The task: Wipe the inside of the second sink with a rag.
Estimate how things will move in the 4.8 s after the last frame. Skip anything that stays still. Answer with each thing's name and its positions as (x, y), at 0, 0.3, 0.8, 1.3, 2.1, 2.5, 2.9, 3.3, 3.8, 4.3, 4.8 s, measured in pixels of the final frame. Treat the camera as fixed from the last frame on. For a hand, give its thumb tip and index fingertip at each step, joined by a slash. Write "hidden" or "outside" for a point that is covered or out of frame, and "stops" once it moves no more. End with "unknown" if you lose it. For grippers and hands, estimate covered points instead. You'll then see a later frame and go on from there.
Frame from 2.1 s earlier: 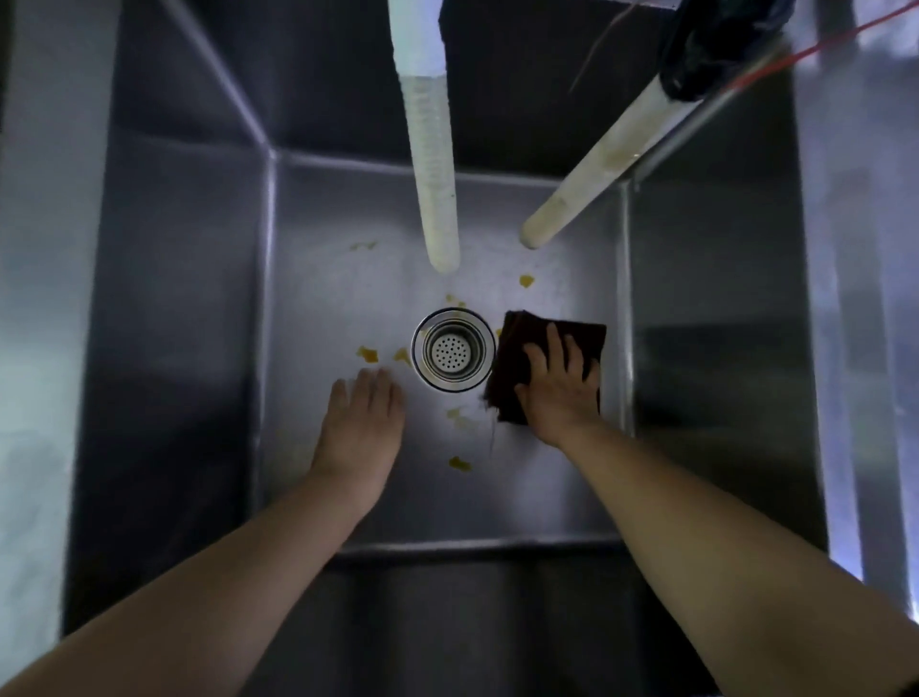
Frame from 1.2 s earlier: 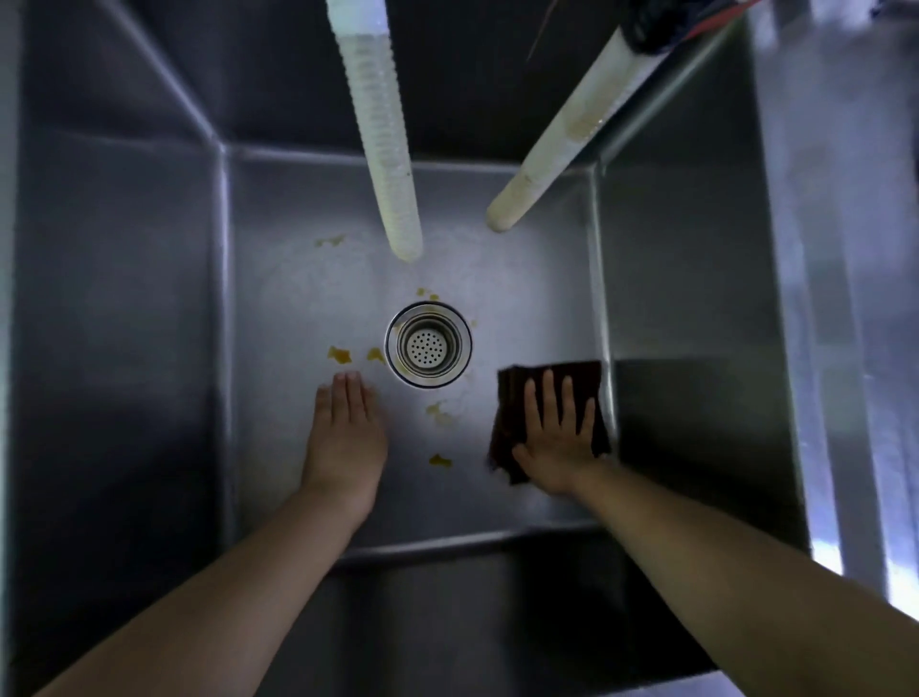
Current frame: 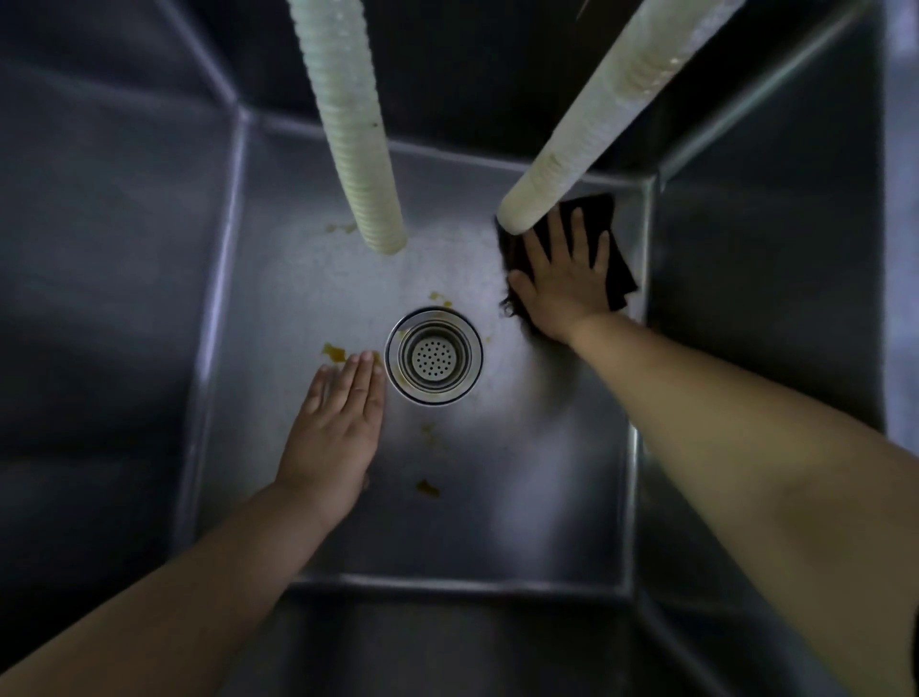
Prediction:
dark brown rag: (564, 257) (514, 412) (504, 304) (416, 260) (363, 221) (406, 204) (385, 187) (297, 195) (348, 435) (295, 229) (275, 358)
left hand: (336, 511)/(356, 385) (336, 505)/(354, 386) (364, 452)/(356, 355) (365, 461)/(339, 361) (273, 535)/(251, 407) (274, 543)/(256, 415) (276, 463)/(269, 421) (279, 487)/(255, 387) (196, 523)/(196, 471) (53, 527)/(79, 503) (66, 534)/(23, 561)
right hand: (514, 271)/(528, 215) (476, 464)/(474, 394) (460, 324)/(475, 271) (372, 285)/(377, 229) (314, 246)/(319, 183) (364, 227)/(365, 170) (332, 196)/(353, 138) (252, 227)/(238, 171) (311, 496)/(286, 437) (250, 265)/(239, 204) (244, 422)/(216, 358)

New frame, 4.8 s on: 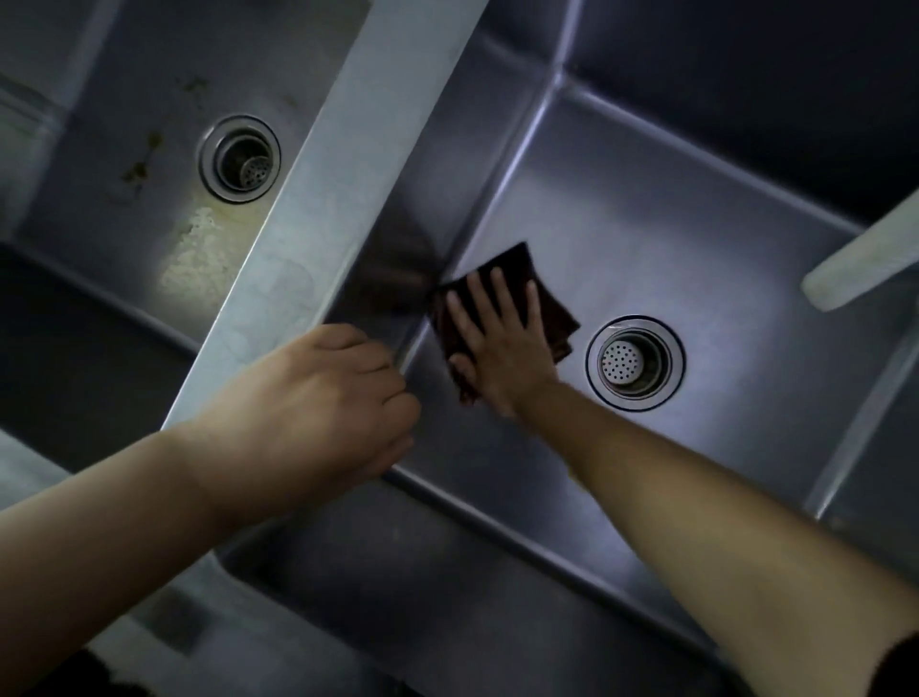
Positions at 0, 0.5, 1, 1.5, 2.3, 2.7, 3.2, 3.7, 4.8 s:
dark brown rag: (501, 315) (505, 345) (512, 335) (545, 446) (683, 506) (580, 394) (683, 375) (540, 462) (743, 487)
left hand: (418, 416)/(380, 420) (411, 417)/(379, 418) (404, 410)/(376, 413) (394, 427)/(400, 424) (433, 448)/(438, 443) (442, 458)/(456, 437) (444, 473)/(461, 449) (455, 440)/(487, 428) (508, 436)/(549, 372)
right hand: (457, 358)/(455, 296) (484, 396)/(461, 350) (466, 372)/(467, 317) (523, 495)/(497, 444) (639, 543)/(625, 471) (535, 428)/(545, 371) (641, 387)/(681, 338) (525, 507)/(517, 451) (682, 487)/(749, 440)

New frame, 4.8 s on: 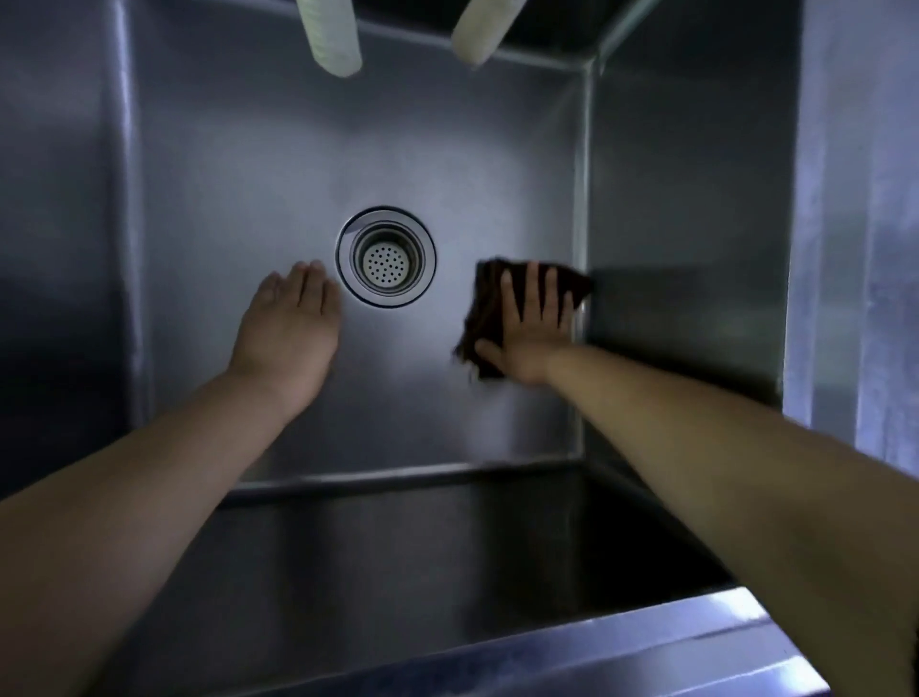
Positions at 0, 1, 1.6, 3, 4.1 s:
dark brown rag: (520, 315) (407, 252) (395, 256) (401, 254) (471, 139)
left hand: (295, 387)/(303, 302) (332, 332)/(358, 253) (332, 340)/(361, 246) (333, 354)/(363, 248) (341, 352)/(329, 217)
right hand: (478, 343)/(508, 274) (381, 288)/(394, 263) (365, 276)/(375, 277) (373, 292)/(381, 269) (436, 163)/(438, 105)

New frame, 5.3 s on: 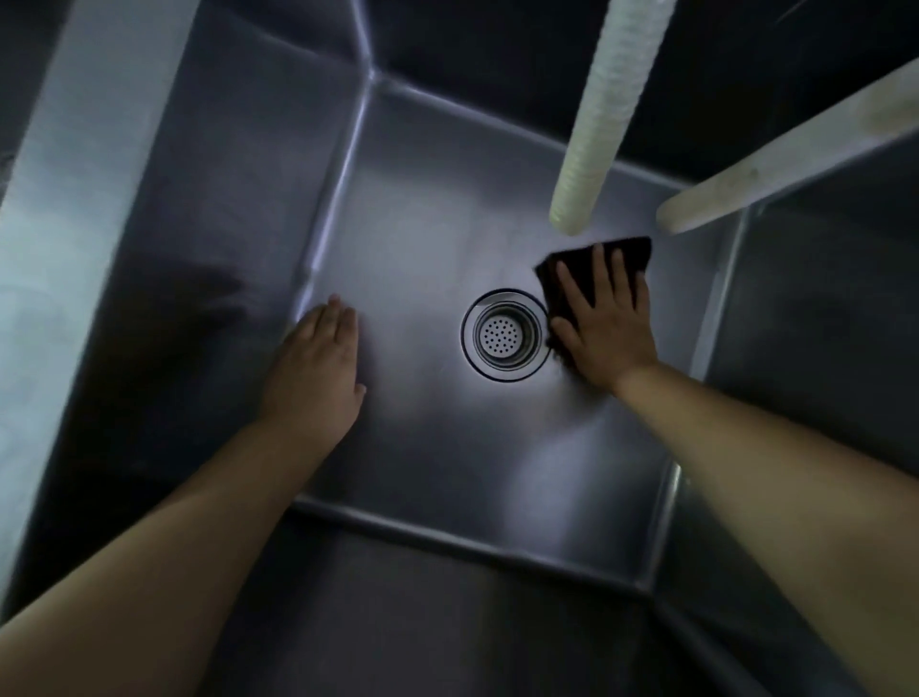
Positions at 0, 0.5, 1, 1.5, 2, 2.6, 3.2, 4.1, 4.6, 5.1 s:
dark brown rag: (595, 290) (647, 254) (388, 117) (686, 239) (638, 465) (459, 406) (339, 375) (608, 438) (618, 497) (451, 503)
left hand: (366, 375)/(347, 294) (369, 367)/(353, 286) (375, 344)/(350, 263) (388, 352)/(375, 276) (386, 354)/(393, 273) (187, 363)/(212, 334) (167, 349)/(184, 360) (184, 343)/(178, 360) (181, 345)/(181, 351) (185, 341)/(182, 352)
right hand: (556, 315)/(563, 265) (607, 275)/(664, 223) (361, 162)/(365, 103) (640, 241)/(682, 203) (579, 471)/(633, 427) (424, 448)/(442, 405) (298, 423)/(285, 369) (576, 467)/(584, 405) (562, 485)/(622, 450) (446, 504)/(502, 464)

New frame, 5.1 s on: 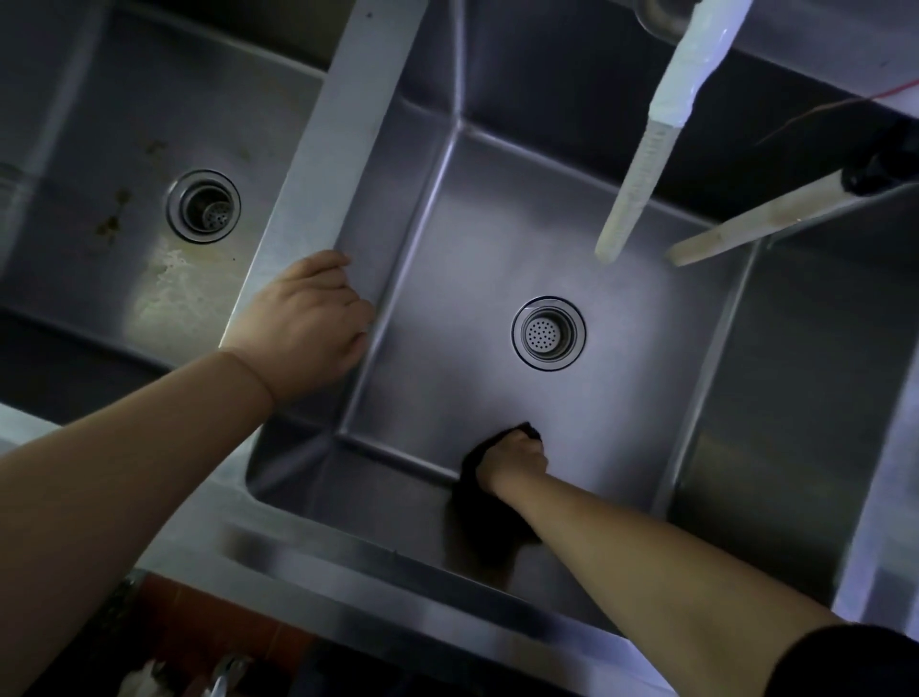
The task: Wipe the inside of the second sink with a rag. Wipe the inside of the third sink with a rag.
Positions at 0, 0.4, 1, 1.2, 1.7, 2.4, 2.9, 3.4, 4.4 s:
dark brown rag: (495, 460) (410, 424) (133, 445) (55, 417) outside (118, 209) (241, 296) (304, 222) (257, 273)
left hand: (358, 315)/(350, 322) (355, 339)/(340, 339) (133, 442)/(129, 405) (46, 394)/(42, 378) outside outside/(34, 178) (81, 248)/(125, 235) (158, 260)/(167, 185) (153, 266)/(147, 178)
right hand: (492, 459)/(537, 435) (393, 419)/(429, 407) (130, 452)/(187, 395) (37, 438)/(91, 354) (15, 293)/(48, 276) (132, 237)/(135, 222) (219, 302)/(269, 272) (277, 206)/(326, 191) (224, 267)/(268, 242)

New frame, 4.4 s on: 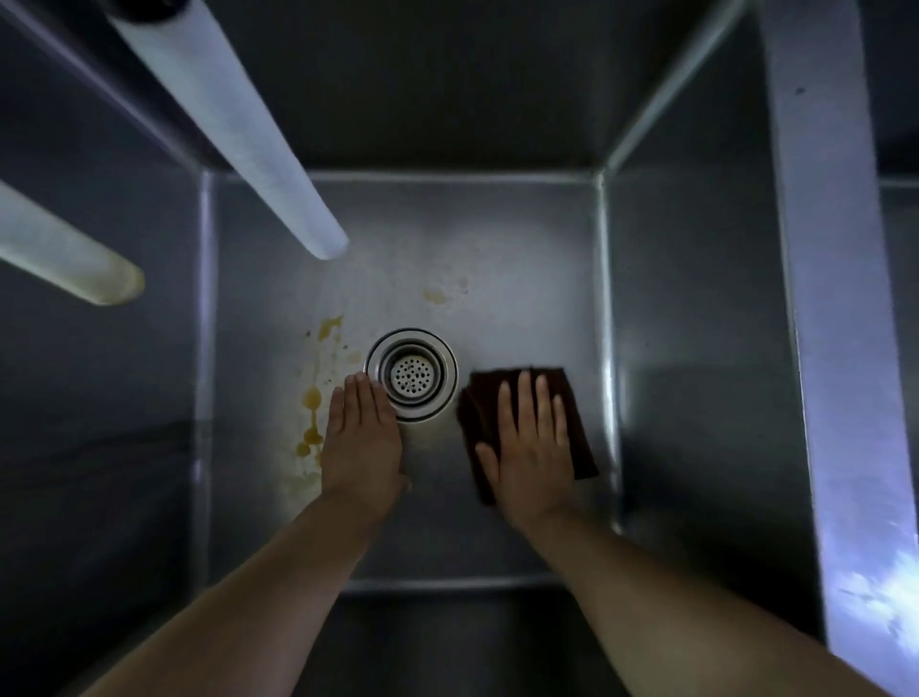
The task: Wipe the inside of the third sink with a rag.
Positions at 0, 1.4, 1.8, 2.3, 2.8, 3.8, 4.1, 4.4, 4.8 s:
dark brown rag: (526, 430) (449, 232) (413, 278) (499, 253) (343, 321) (254, 366) (251, 221) (254, 277) (319, 504)
left hand: (408, 472)/(369, 372) (413, 460)/(369, 362) (409, 466)/(372, 364) (248, 558)/(220, 440) (224, 485)/(206, 408) (204, 475)/(189, 441) (188, 475)/(181, 450) (171, 475)/(168, 447) (142, 513)/(140, 492)
right hand: (485, 438)/(512, 386) (419, 246)/(402, 197) (378, 298)/(367, 246) (467, 252)/(490, 204) (308, 345)/(305, 297) (231, 409)/(210, 360) (219, 239)/(204, 196) (223, 301)/(201, 252) (305, 544)/(273, 499)

